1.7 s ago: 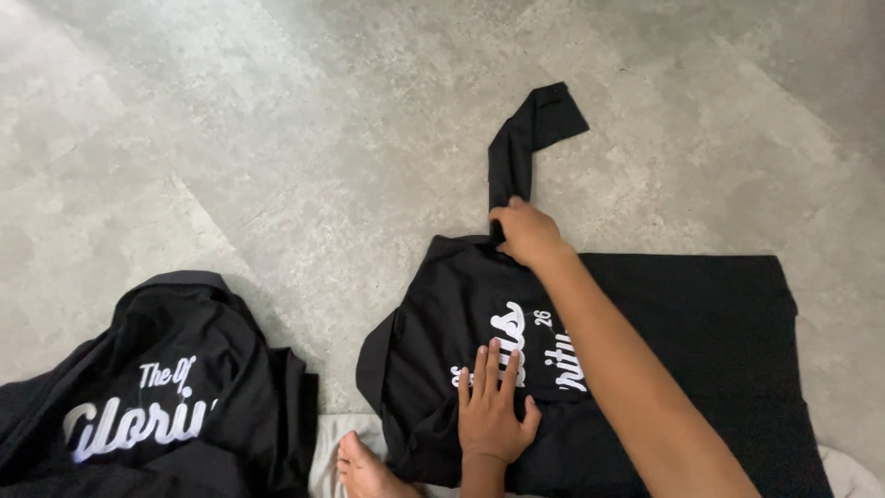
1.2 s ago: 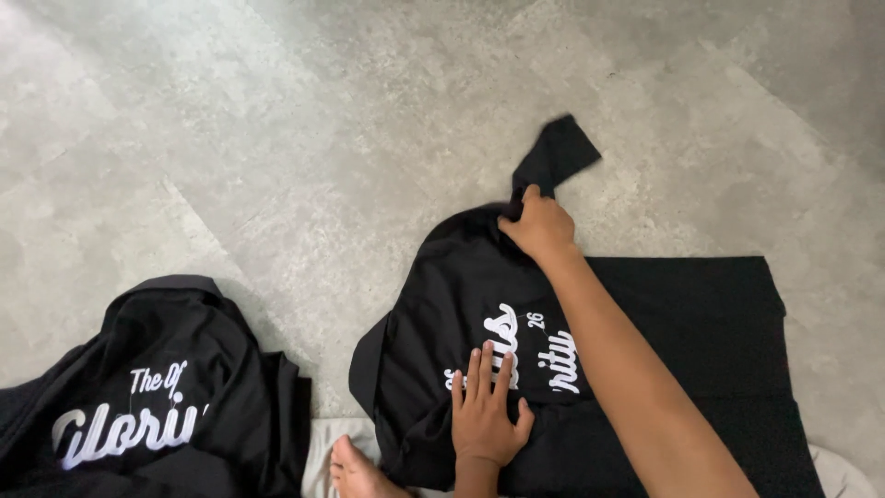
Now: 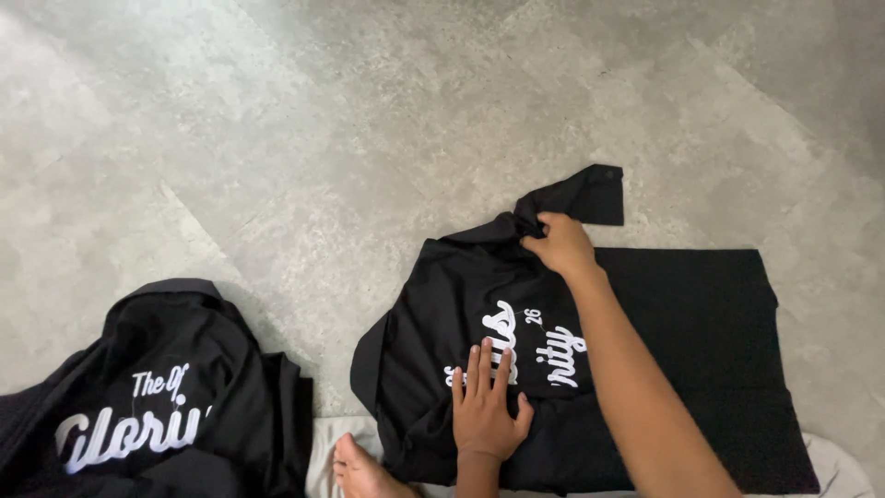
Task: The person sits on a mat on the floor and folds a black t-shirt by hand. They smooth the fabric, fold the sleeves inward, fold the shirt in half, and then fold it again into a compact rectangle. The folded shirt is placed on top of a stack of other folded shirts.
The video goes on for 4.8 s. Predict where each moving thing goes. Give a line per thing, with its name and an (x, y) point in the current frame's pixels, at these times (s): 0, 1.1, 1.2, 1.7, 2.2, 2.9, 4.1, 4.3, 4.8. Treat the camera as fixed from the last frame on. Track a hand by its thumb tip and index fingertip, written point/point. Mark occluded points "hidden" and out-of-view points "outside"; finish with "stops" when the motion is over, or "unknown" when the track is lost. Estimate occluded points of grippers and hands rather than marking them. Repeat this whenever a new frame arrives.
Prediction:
black button-up shirt with white lettering: (570, 362) (583, 368) (579, 367) (588, 371) (589, 361) (593, 375) (593, 391) (602, 404) (587, 374)
left hand: (523, 398)/(508, 349) (521, 396)/(501, 364) (521, 400)/(507, 356) (501, 410)/(495, 376) (450, 330)/(445, 308) (468, 306)/(456, 306) (482, 410)/(483, 401) (489, 425)/(478, 406) (456, 396)/(426, 376)
right hand: (523, 241)/(530, 241) (558, 373)/(560, 362) (542, 432)/(526, 403) (545, 393)/(531, 379) (540, 304)/(541, 273) (514, 462)/(525, 383) (505, 479)/(504, 452) (512, 482)/(524, 468) (508, 476)/(512, 423)

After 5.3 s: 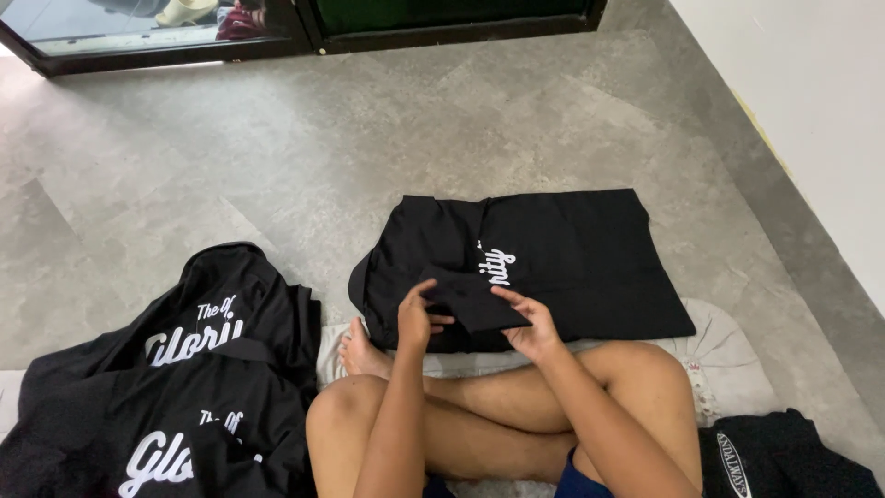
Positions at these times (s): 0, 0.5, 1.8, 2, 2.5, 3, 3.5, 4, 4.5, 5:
black button-up shirt with white lettering: (517, 268) (518, 271) (518, 269) (519, 268) (510, 271) (513, 272) (518, 276) (508, 293) stops
left hand: (415, 299)/(432, 283) (427, 330)/(434, 307) (457, 302)/(446, 283) (443, 266)/(433, 268) (468, 210)/(450, 214) (473, 201)/(458, 201) (477, 221)/(470, 209) (471, 289)/(475, 272) (485, 287)/(476, 272) (501, 295)/(477, 275)
right hand: (512, 304)/(495, 286) (473, 361)/(455, 307) (544, 279)/(544, 269) (538, 284)/(548, 262) (594, 199)/(600, 198) (597, 203)/(610, 199) (602, 212)/(604, 204) (636, 283)/(632, 279) (659, 295)/(678, 286) (676, 307)/(682, 310)

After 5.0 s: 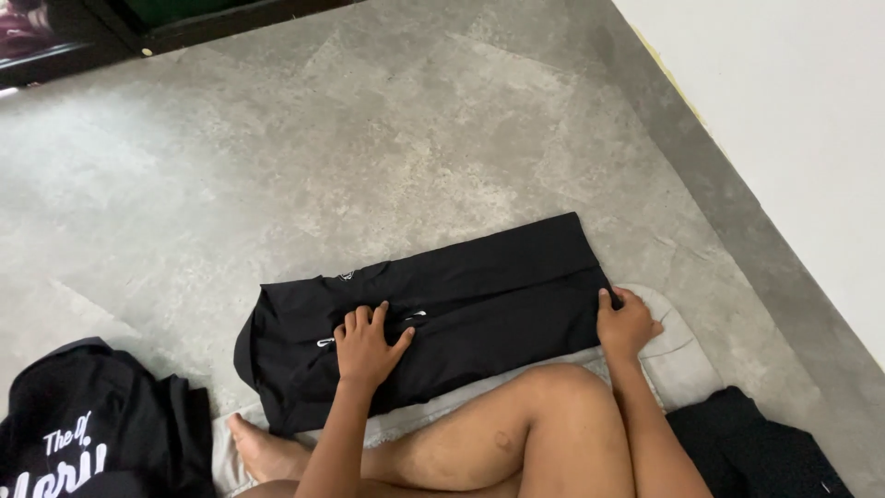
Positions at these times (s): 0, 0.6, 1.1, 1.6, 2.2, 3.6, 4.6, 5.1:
black button-up shirt with white lettering: (429, 318) (427, 322) (423, 321) (417, 323) (414, 324) (388, 332) (389, 329) (410, 314)
left hand: (412, 331)/(383, 309) (484, 315)/(472, 286) (486, 313)/(473, 284) (483, 317)/(471, 287) (574, 307)/(557, 272) (474, 281)/(481, 288) (496, 293)/(471, 259) (538, 269)/(502, 254)
right hand: (605, 292)/(612, 293) (554, 286)/(575, 267) (584, 277)/(613, 265) (582, 267)/(595, 248) (584, 261)/(591, 261) (493, 310)/(489, 293) (497, 270)/(511, 240) (542, 261)/(531, 265)

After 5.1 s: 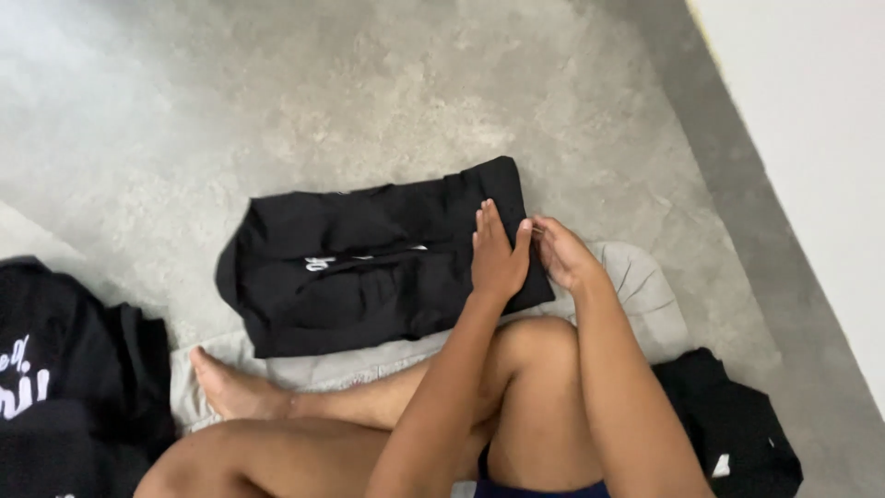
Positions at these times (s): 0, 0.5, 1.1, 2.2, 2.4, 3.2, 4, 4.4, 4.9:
black button-up shirt with white lettering: (387, 260) (366, 250) (349, 257) (385, 220) (381, 221) (391, 284) (390, 284) (386, 284) (394, 280)
left hand: (529, 221)/(491, 203) (390, 188)/(416, 189) (288, 250)/(320, 227) (344, 264)/(324, 267) (342, 253)/(336, 254) (317, 262)/(315, 271) (317, 262)/(293, 252) (364, 279)/(337, 245) (363, 273)/(331, 244)
right hand: (531, 215)/(519, 219) (426, 207)/(425, 188) (336, 234)/(332, 215) (461, 227)/(483, 215) (424, 234)/(461, 218) (425, 232)/(440, 230) (433, 236)/(462, 200) (390, 264)/(390, 229) (439, 229)/(471, 210)

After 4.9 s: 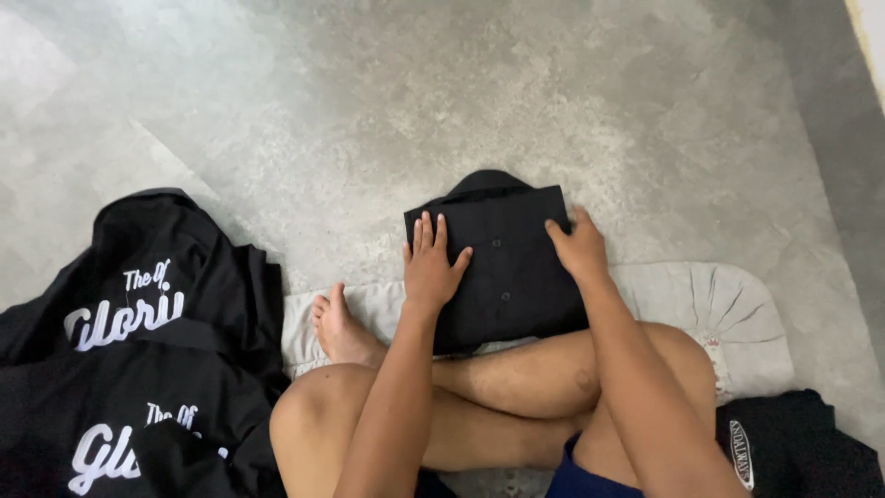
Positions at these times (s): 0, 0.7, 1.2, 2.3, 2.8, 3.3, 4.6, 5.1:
black button-up shirt with white lettering: (494, 263) (486, 267) (484, 242) (487, 255) (480, 252) (484, 251) (631, 257) outside
left hand: (471, 250)/(442, 218) (488, 241)/(477, 240) (461, 241)/(464, 235) (410, 215)/(409, 213) (434, 228)/(420, 193) (430, 253)/(399, 252) (546, 223)/(532, 188) outside
right hand: (546, 221)/(576, 207) (531, 259)/(518, 238) (547, 227)/(538, 222) (545, 212)/(548, 209) (522, 220)/(534, 184) (537, 242)/(562, 236) (689, 271)/(712, 253) outside

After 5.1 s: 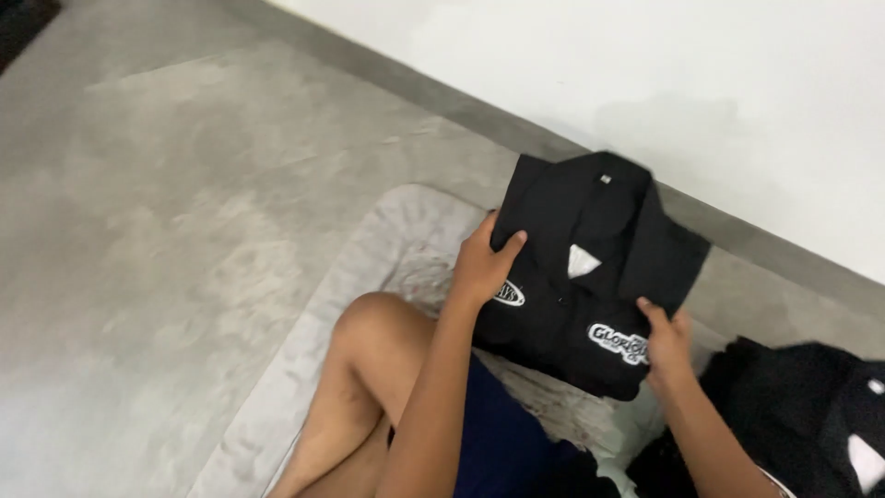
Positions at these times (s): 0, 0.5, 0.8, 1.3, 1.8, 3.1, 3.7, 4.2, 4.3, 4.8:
black button-up shirt with white lettering: (584, 274) (600, 286) (591, 280) (584, 276) (580, 277) hidden hidden hidden hidden hidden
left hand: (528, 228)/(510, 206) (545, 250)/(520, 228) (586, 264)/(577, 229) (581, 262)/(567, 230) (576, 262)/(564, 231) outside outside outside outside outside
right hand: (637, 296)/(642, 283) (648, 302)/(688, 286) (600, 276)/(619, 249) (594, 275)/(614, 248) (584, 287)/(605, 256) outside outside outside outside outside

